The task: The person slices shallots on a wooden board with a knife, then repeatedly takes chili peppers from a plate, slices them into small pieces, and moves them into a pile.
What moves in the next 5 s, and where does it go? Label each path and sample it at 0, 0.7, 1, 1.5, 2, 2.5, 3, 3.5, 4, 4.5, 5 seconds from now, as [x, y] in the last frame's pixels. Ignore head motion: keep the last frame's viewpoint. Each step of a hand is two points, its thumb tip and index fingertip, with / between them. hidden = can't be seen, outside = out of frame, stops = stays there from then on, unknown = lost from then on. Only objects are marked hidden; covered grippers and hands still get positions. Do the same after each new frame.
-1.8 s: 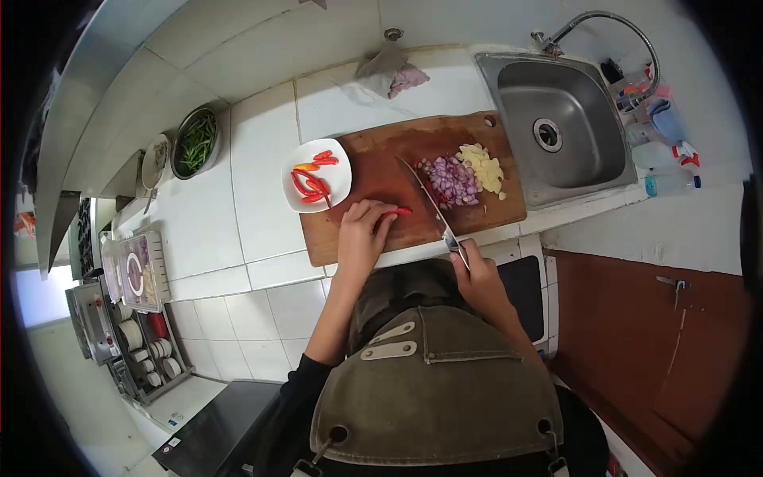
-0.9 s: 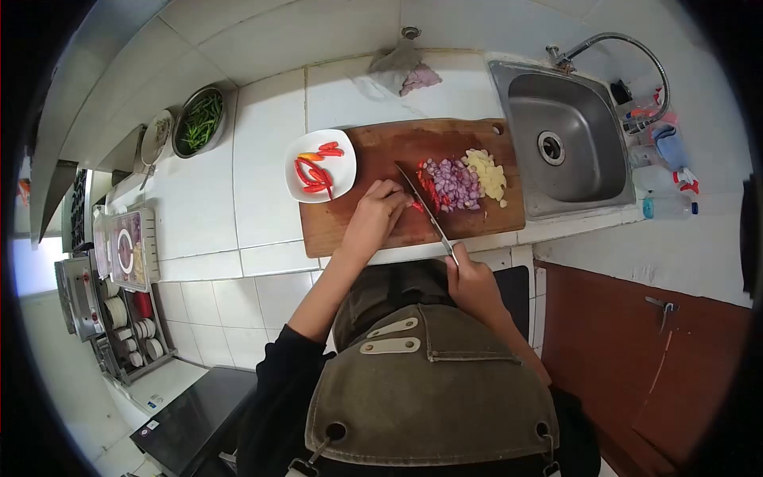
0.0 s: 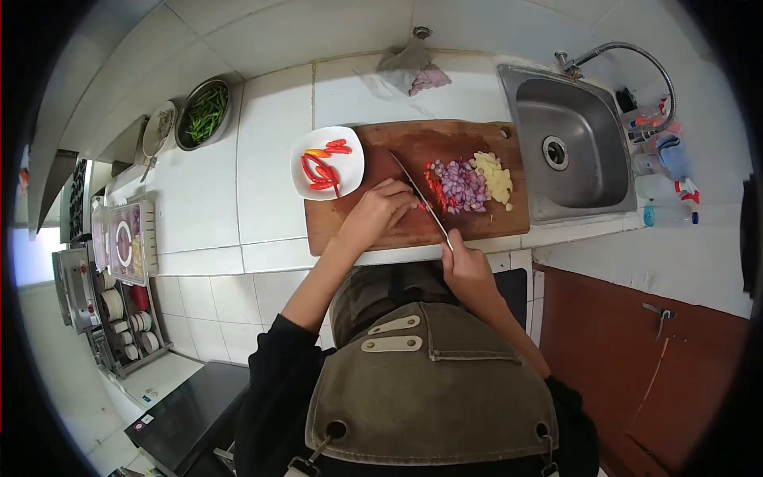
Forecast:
red chili pepper: [417, 204] [417, 205] [416, 205] [415, 205] [416, 206] [416, 207] [412, 202] [413, 202] [404, 197] stops
left hand: [410, 208]/[415, 200] [408, 207]/[410, 201] [408, 208]/[412, 201] [406, 209]/[411, 202] [408, 210]/[411, 203] [409, 209]/[411, 203] [404, 206]/[408, 199] [406, 205]/[406, 199] [395, 202]/[397, 194] stops
right hand: [441, 248]/[447, 236] [450, 259]/[456, 252] [451, 261]/[459, 257] [450, 262]/[457, 255] [444, 240]/[449, 235] [450, 259]/[455, 247] [433, 239]/[439, 232] [438, 241]/[443, 236] [449, 251]/[455, 245] [447, 257]/[453, 248] [442, 239]/[447, 233]

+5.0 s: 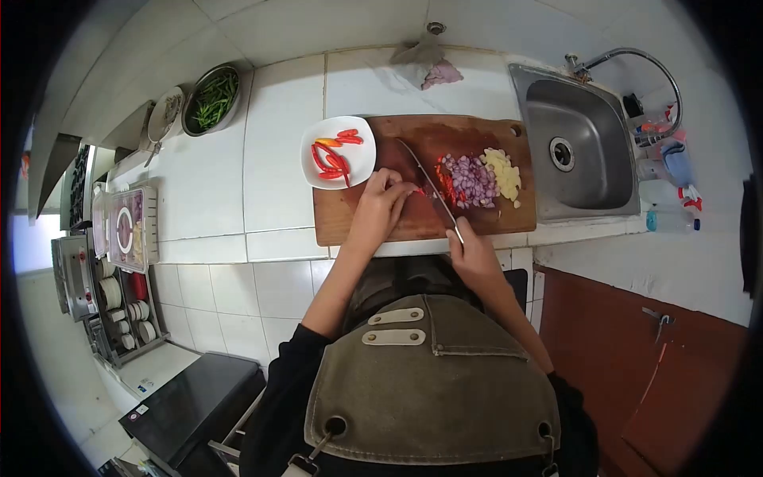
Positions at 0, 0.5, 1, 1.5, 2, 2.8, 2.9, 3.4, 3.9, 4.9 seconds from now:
kitchen knife: [438, 193] [438, 208] [431, 199] [440, 198] [430, 203] [441, 198] [441, 199] [442, 198] [433, 198] [456, 207]
left hand: [406, 194]/[412, 186] [411, 198]/[414, 192] [414, 197]/[413, 190] [411, 197]/[410, 191] [411, 196]/[410, 190] [421, 195]/[420, 189] [420, 195]/[421, 189] [419, 202]/[420, 196] [419, 204]/[420, 198] [411, 178]/[404, 171]
right hand: [451, 233]/[456, 228] [457, 249]/[464, 243] [444, 242]/[451, 238] [451, 242]/[456, 237] [446, 245]/[451, 236] [453, 242]/[460, 238] [452, 242]/[459, 238] [458, 239]/[463, 235] [450, 238]/[457, 232] [468, 252]/[474, 250]

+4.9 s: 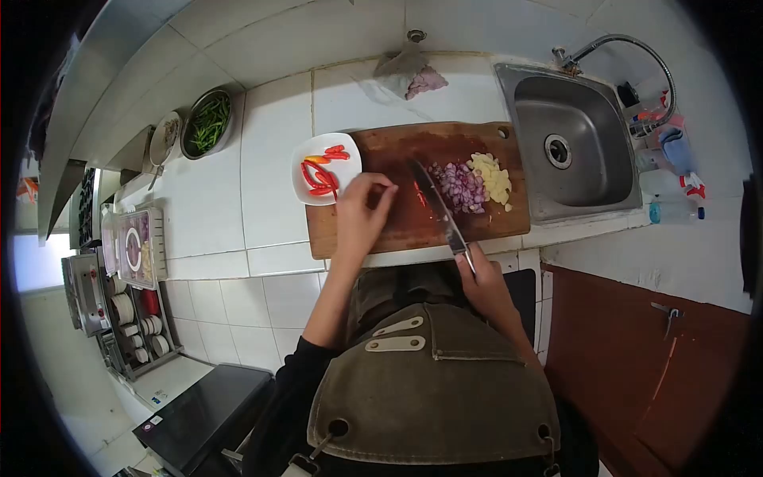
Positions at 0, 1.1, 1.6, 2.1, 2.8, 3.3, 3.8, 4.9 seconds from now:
kitchen knife: [444, 215] [437, 206] [433, 210] [434, 211] [434, 221] stops
long curved red chili pepper: [324, 172] [324, 179] [403, 200] [406, 204] [407, 208] [406, 208] [400, 204] [406, 201]
left hand: [395, 190]/[388, 184] [319, 186]/[330, 173] [389, 205]/[392, 198] [400, 212]/[406, 201] [395, 217]/[408, 208] [394, 217]/[408, 208] [392, 211]/[396, 202] [394, 210]/[408, 201]

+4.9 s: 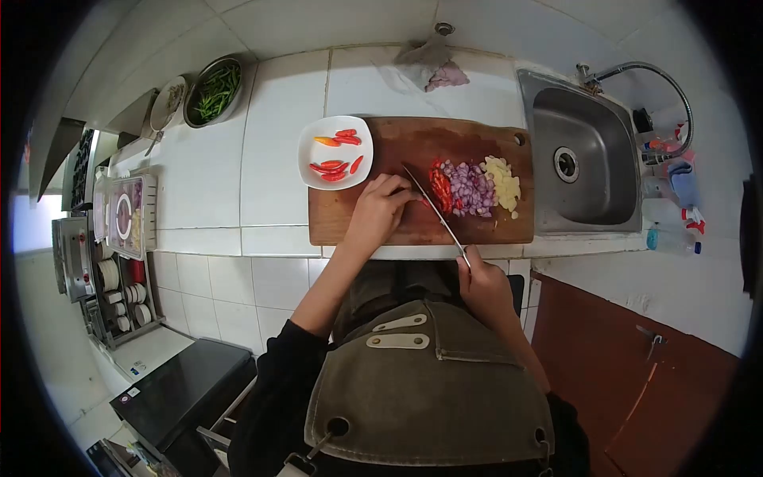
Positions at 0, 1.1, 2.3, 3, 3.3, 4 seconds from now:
left hand: [401, 203]/[417, 196] [401, 199]/[411, 191] [409, 196]/[412, 190] [396, 198]/[401, 190] stops
right hand: [458, 261]/[466, 258] [451, 244]/[457, 242] [452, 259]/[460, 255] [452, 257]/[460, 256] [448, 265]/[456, 262] [443, 250]/[451, 248]

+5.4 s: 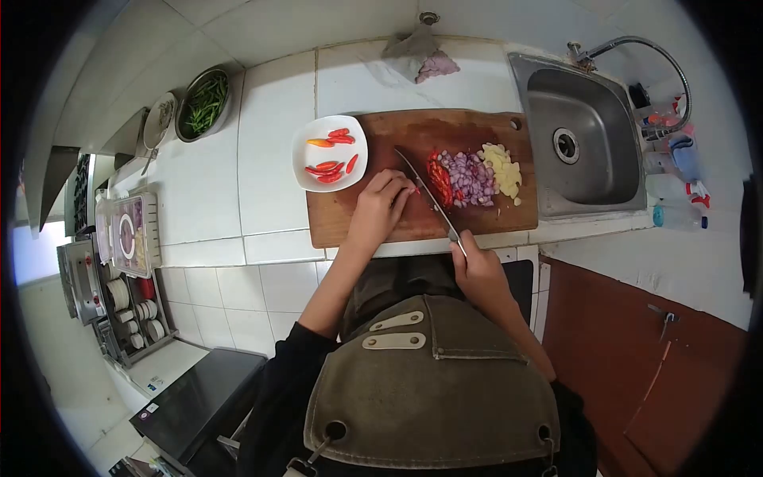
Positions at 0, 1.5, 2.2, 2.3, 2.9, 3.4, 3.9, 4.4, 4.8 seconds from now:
kitchen knife: [434, 203] [423, 192] [432, 208] [443, 200] [425, 208] [431, 203] [424, 215] [438, 200] [440, 201]
red chili pepper: [324, 172] [324, 172] [324, 172] [324, 172] [324, 172] [324, 172] [330, 150] [412, 187] [417, 186]
left hand: [408, 192]/[409, 185] [404, 189]/[403, 183] [386, 182]/[387, 176] [379, 183]/[378, 178] [311, 169]/[308, 164] [314, 178]/[314, 167] [320, 165]/[317, 159] [402, 197]/[398, 190] [400, 193]/[413, 185]
right hand: [451, 247]/[459, 244] [442, 234]/[450, 233] [446, 251]/[452, 247] [454, 245]/[462, 243] [450, 256]/[464, 242] [452, 251]/[464, 245] [447, 257]/[459, 249] [455, 250]/[464, 245] [456, 251]/[465, 246]

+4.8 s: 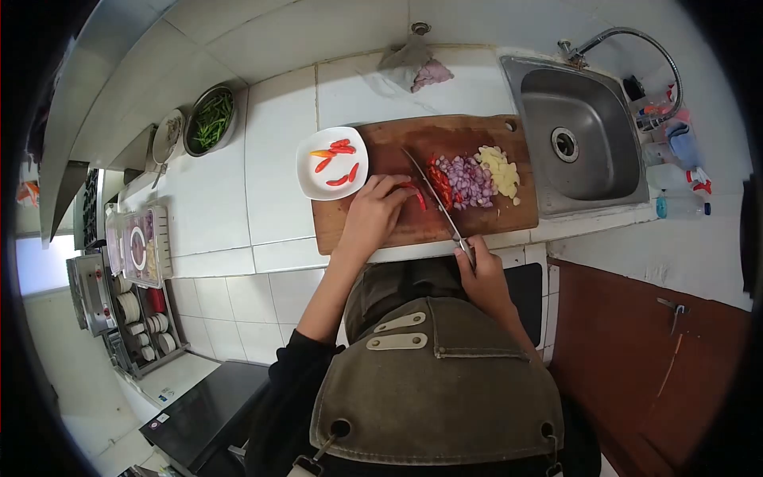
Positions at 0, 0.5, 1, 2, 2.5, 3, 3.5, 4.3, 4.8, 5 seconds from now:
kitchen knife: [440, 204] [443, 210] [445, 216] [438, 207] [440, 211] [429, 199] [442, 209] [420, 201] [428, 204] [437, 207]
right hand: [457, 251]/[466, 247] [461, 258]/[469, 256] [465, 260]/[473, 258] [459, 254]/[468, 250] [459, 252]/[466, 246] [449, 239]/[457, 234] [461, 250]/[469, 249] [442, 241]/[451, 237] [448, 245]/[456, 240] [454, 247]/[462, 243]

